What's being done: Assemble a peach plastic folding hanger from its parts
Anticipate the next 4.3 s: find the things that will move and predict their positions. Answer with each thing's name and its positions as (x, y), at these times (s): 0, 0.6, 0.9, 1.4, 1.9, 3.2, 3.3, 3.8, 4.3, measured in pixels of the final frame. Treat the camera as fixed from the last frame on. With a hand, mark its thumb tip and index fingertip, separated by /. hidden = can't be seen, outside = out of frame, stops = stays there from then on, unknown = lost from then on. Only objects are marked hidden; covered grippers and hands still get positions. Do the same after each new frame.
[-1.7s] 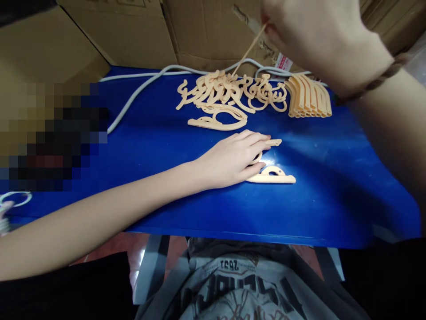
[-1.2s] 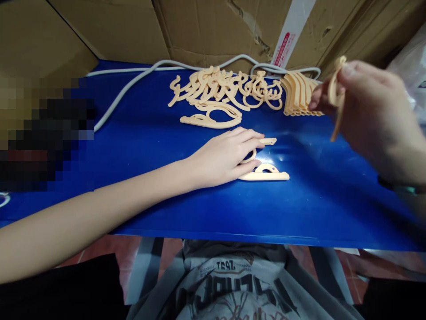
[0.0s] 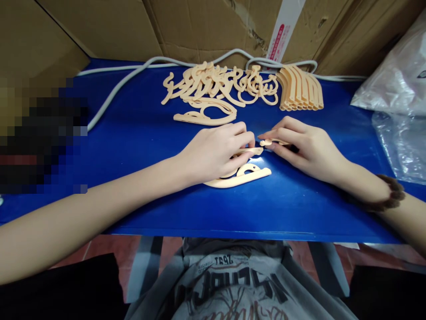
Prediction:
peach folding hanger body with hook: (236, 167) (239, 166) (249, 152) (241, 154) (243, 151) (238, 143) stops
small curved peach hanger end piece: (274, 142) (277, 137) (276, 135) (288, 140) (288, 136) (283, 142) (284, 142) (284, 144) (282, 146)
left hand: (252, 149)/(246, 151) (247, 176)/(262, 151) (248, 154)/(261, 142) (240, 155)/(253, 146) (250, 162)/(256, 147) (260, 151)/(259, 151) stops
right hand: (267, 146)/(252, 141) (270, 140)/(260, 137) (271, 138)/(264, 140) (271, 140)/(288, 152) (273, 139)/(267, 140) (271, 140)/(272, 151) (267, 147)/(271, 152) (270, 153)/(271, 154) (271, 156)/(274, 156)

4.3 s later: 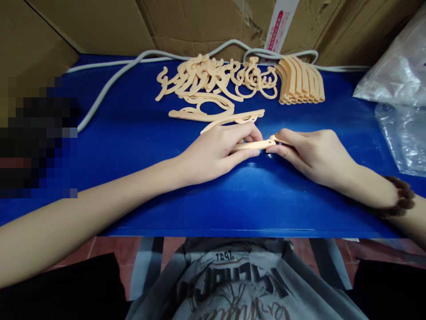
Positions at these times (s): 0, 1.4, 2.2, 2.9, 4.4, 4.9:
right hand: (271, 151)/(274, 151) (264, 146)/(282, 158) (273, 151)/(279, 151) (270, 147)/(278, 148) (273, 151)/(278, 150) (273, 152)/(279, 153)

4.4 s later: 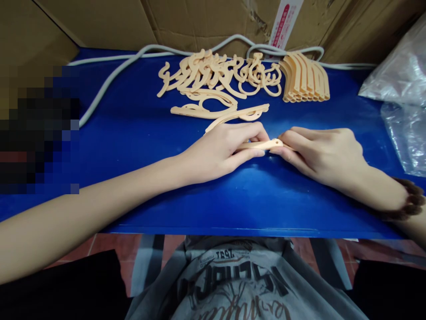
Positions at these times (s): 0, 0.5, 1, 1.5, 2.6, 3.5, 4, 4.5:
peach folding hanger body with hook: (240, 139) (239, 139) (239, 140) (240, 141) (241, 141) (242, 145) (241, 155) (243, 153)
small curved peach hanger end piece: (288, 147) (290, 148) (290, 149) (292, 153) (293, 154) (294, 160) (295, 177) (299, 169)
left hand: (267, 149)/(266, 152) (266, 150)/(265, 153) (264, 151)/(265, 153) (265, 152)/(266, 155) (269, 153)/(266, 158) (265, 157)/(265, 161) (254, 144)/(257, 139) (256, 146)/(256, 141)
right hand: (278, 150)/(281, 149) (277, 151)/(282, 152) (276, 150)/(282, 154) (271, 152)/(288, 160) (271, 150)/(287, 161) (271, 163)/(295, 164) (270, 199)/(291, 177) (269, 175)/(292, 171)

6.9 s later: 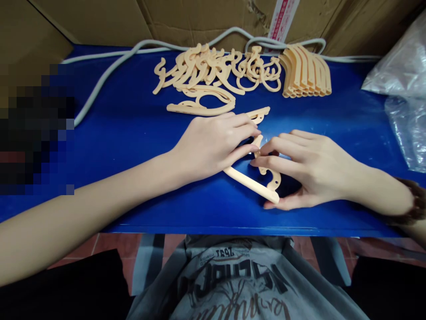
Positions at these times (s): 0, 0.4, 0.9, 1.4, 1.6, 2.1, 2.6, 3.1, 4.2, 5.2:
peach folding hanger body with hook: (236, 158) (236, 157) (235, 156) (235, 155) (235, 155) (235, 156) (236, 154) (237, 154) (246, 159) (250, 145)
small curved peach hanger end piece: (265, 169) (280, 176) (286, 180) (284, 179) (284, 178) (285, 177) (285, 174) (285, 175) (319, 189) (302, 141)
left hand: (253, 142)/(256, 139) (253, 142)/(253, 137) (251, 144)/(253, 138) (252, 144)/(252, 140) (254, 145)/(253, 141) (254, 142)/(253, 141) (252, 141)/(253, 142) (253, 142)/(253, 142) (249, 139)/(256, 128) (241, 132)/(254, 136)
right hand: (261, 209)/(252, 167) (261, 205)/(270, 168) (264, 209)/(275, 174) (262, 205)/(283, 178) (260, 200)/(285, 178) (262, 198)/(288, 178) (261, 193)/(290, 176) (259, 187)/(279, 176) (297, 207)/(321, 208) (280, 153)/(289, 153)

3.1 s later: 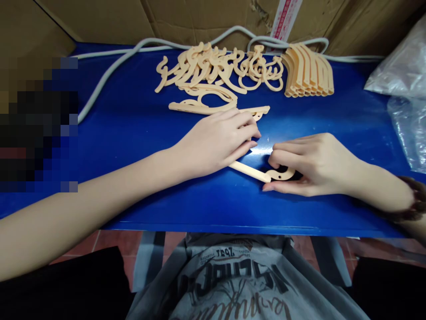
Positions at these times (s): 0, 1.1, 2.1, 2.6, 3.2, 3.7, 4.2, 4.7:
peach folding hanger body with hook: (238, 153) (248, 158) (251, 145) (247, 153) (246, 155) (243, 153) (243, 153) (240, 160)
small curved peach hanger end piece: (286, 174) (320, 189) (304, 141) (303, 165) (300, 167) (292, 165) (293, 156) (269, 167)
left hand: (255, 141)/(255, 141) (250, 138)/(257, 128) (243, 131)/(255, 135) (243, 134)/(260, 138) (267, 171)/(272, 147) (251, 147)/(264, 132) (259, 145)/(260, 133) (252, 145)/(261, 124)
right hand: (261, 186)/(280, 175) (298, 206)/(323, 208) (282, 152)/(291, 153) (278, 179)/(290, 177) (273, 183)/(287, 176) (265, 184)/(284, 170) (267, 188)/(288, 155) (263, 204)/(267, 179)

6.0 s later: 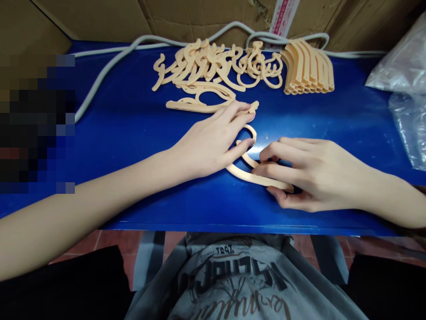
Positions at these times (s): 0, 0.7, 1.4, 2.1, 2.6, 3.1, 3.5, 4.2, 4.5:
small curved peach hanger end piece: (256, 164) (255, 164) (255, 163) (261, 170) (258, 173) (262, 171) (260, 170) stops
left hand: (248, 139)/(253, 117) (249, 139)/(253, 116) (250, 140)/(257, 120) stops
right hand: (269, 180)/(258, 176) (264, 180)/(256, 173) (263, 182)/(255, 173) (262, 190)/(256, 173) (261, 187)/(253, 176) (259, 189)/(254, 172) (260, 186)/(251, 169) (264, 173)/(249, 165) (264, 173)/(248, 165)

